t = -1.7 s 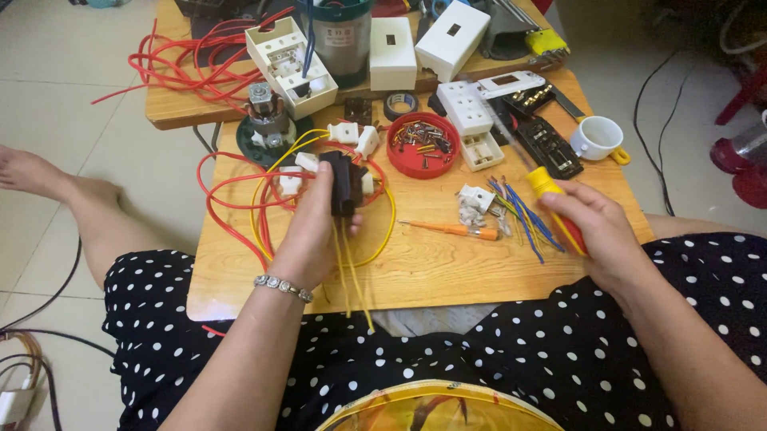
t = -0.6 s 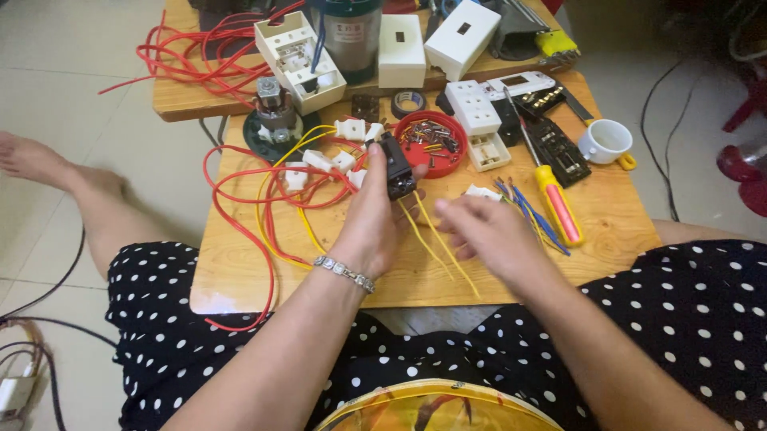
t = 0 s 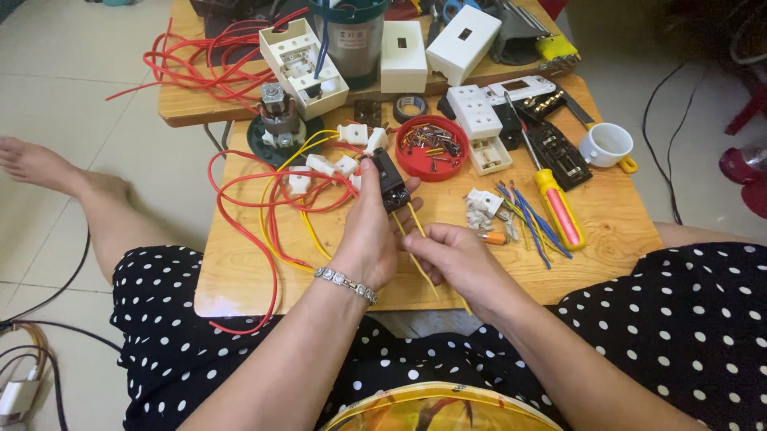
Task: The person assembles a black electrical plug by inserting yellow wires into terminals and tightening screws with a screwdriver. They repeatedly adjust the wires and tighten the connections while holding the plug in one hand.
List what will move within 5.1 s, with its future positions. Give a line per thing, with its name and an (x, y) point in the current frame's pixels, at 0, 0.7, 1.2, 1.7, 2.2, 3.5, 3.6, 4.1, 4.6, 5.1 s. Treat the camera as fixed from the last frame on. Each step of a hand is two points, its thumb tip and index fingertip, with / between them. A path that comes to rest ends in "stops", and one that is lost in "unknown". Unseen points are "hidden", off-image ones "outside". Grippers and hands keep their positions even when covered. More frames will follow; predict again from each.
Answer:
black plug block with two yellow wires: (388, 181) (390, 187) (396, 191) (393, 186) (395, 184) (406, 177) (408, 176) (414, 182) (414, 241) (456, 199)
left hand: (362, 157)/(395, 172) (366, 164)/(391, 178) (371, 168)/(396, 183) (376, 167)/(380, 182) (373, 167)/(382, 181) (419, 209)/(406, 187) (422, 209)/(408, 183) (409, 225)/(403, 188) (378, 261)/(391, 228) (427, 175)/(423, 126)
right hand: (407, 243)/(410, 254) (407, 241)/(403, 250) (406, 243)/(412, 253) (405, 238)/(408, 254) (396, 247)/(406, 257) (414, 236)/(405, 237) (415, 237)/(407, 238) (442, 205)/(432, 212) (434, 227)/(418, 206) (487, 183)/(457, 194)

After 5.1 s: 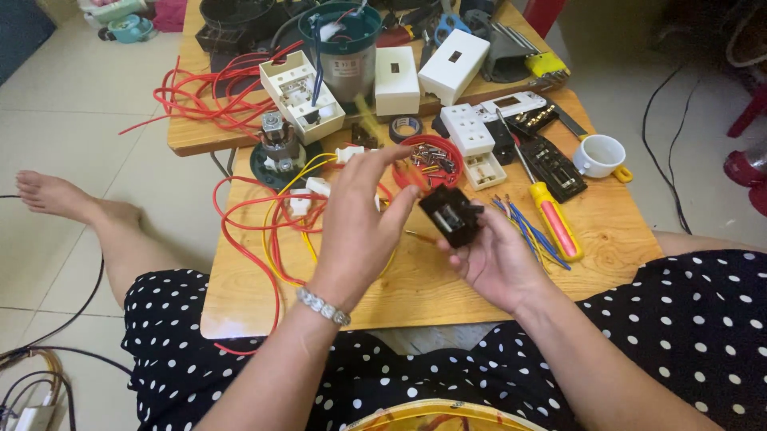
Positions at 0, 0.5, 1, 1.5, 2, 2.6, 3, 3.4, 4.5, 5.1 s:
black plug block with two yellow wires: (451, 215) (418, 219) (378, 211) (370, 212) (376, 211) (392, 214) (408, 211) stops
small orange tester screwdriver: (423, 236) (434, 240) (444, 244) (446, 231) (414, 251) (426, 252) (443, 261) (439, 262) (433, 255) (439, 253)
left hand: (418, 195)/(411, 149) (397, 200)/(418, 212) (357, 190)/(393, 193) (351, 197)/(387, 195) (352, 197)/(383, 204) (372, 196)/(398, 207) (401, 200)/(407, 188) (396, 199)/(402, 182) (393, 196)/(393, 185) (395, 197)/(395, 184)
right hand: (479, 199)/(452, 210) (443, 223)/(439, 217) (453, 251)/(458, 243) (457, 239)/(458, 234) (429, 263)/(419, 246) (436, 262)/(426, 249) (452, 253)/(439, 252) (442, 255)/(428, 255) (433, 269)/(420, 248) (437, 268)/(431, 247)

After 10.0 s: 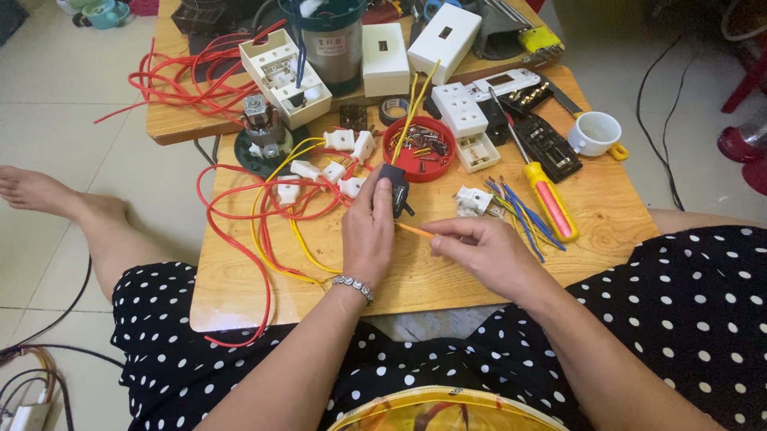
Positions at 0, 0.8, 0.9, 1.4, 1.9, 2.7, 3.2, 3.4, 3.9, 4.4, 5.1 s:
black plug block with two yellow wires: (394, 190) (395, 189) (395, 189) (395, 189) (373, 187) (372, 187) (388, 192) (394, 195) (396, 193) (396, 192) (390, 189)
left hand: (384, 179)/(383, 166) (384, 178)/(383, 165) (384, 178)/(383, 164) (385, 178)/(383, 165) (350, 175)/(376, 187) (346, 172)/(374, 183) (373, 177)/(388, 180) (380, 181)/(394, 168) (378, 178)/(391, 165) (377, 176)/(391, 162) (371, 175)/(382, 162)
right hand: (436, 250)/(424, 235) (434, 249)/(425, 226) (439, 244)/(426, 233) (435, 247)/(423, 234) (439, 240)/(430, 216) (431, 239)/(419, 221) (433, 240)/(421, 229) (436, 235)/(424, 236) (433, 244)/(422, 231) (430, 249)/(425, 228) (432, 245)/(418, 238)

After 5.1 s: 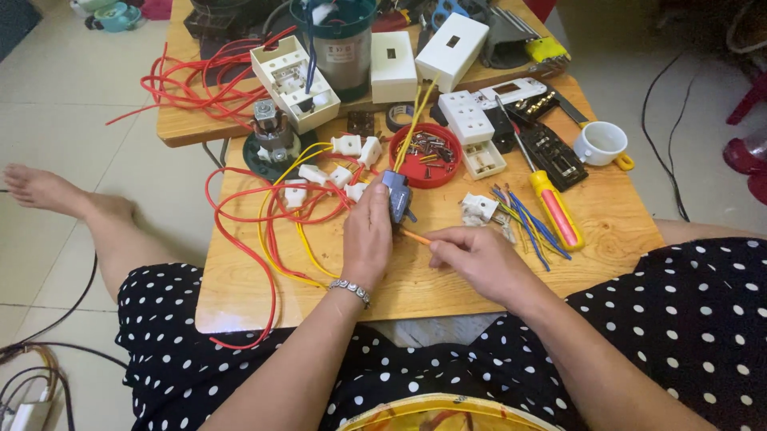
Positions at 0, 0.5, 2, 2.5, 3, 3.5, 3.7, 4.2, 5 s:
black plug block with two yellow wires: (397, 198) (398, 199) (378, 196) (394, 201) stops
left hand: (379, 184)/(389, 171) (379, 187)/(391, 173) (350, 184)/(382, 193) (370, 181)/(394, 195) (382, 190)/(398, 181) (380, 189)/(397, 178) stops
right hand: (438, 254)/(423, 247) (439, 257)/(427, 243) (438, 248)/(428, 236) (439, 237)/(428, 246) (437, 253)/(427, 243) (434, 251)/(425, 243) (431, 243)/(420, 249) (425, 254)/(414, 239) (438, 249)/(428, 239)

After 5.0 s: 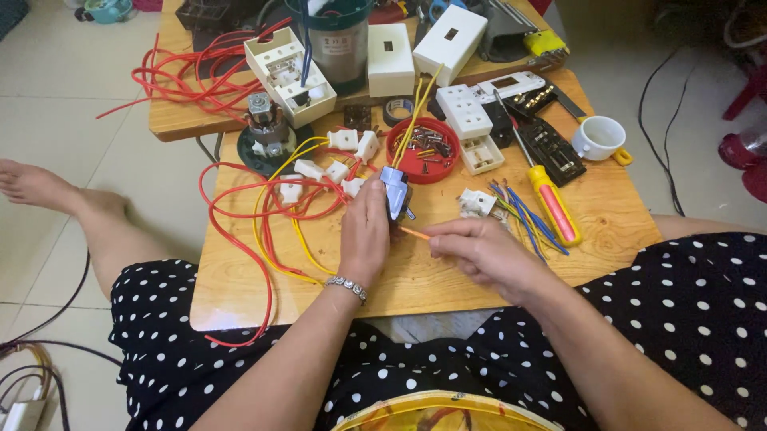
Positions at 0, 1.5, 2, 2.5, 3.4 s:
black plug block with two yellow wires: (394, 194) (391, 193) (350, 183) (350, 182) (363, 183)
large yellow and red screwdriver: (550, 198) (550, 198) (550, 198) (528, 167) (533, 180)
small orange tester screwdriver: (427, 237) (430, 234) (447, 220) (455, 226) (455, 226)
left hand: (375, 179)/(389, 167) (373, 181)/(386, 169) (323, 175)/(364, 179) (318, 174)/(367, 182) (334, 172)/(373, 180)
right hand: (436, 242)/(426, 232) (432, 247)/(421, 234) (447, 234)/(442, 219) (500, 185)/(512, 161) (518, 186)/(510, 160)

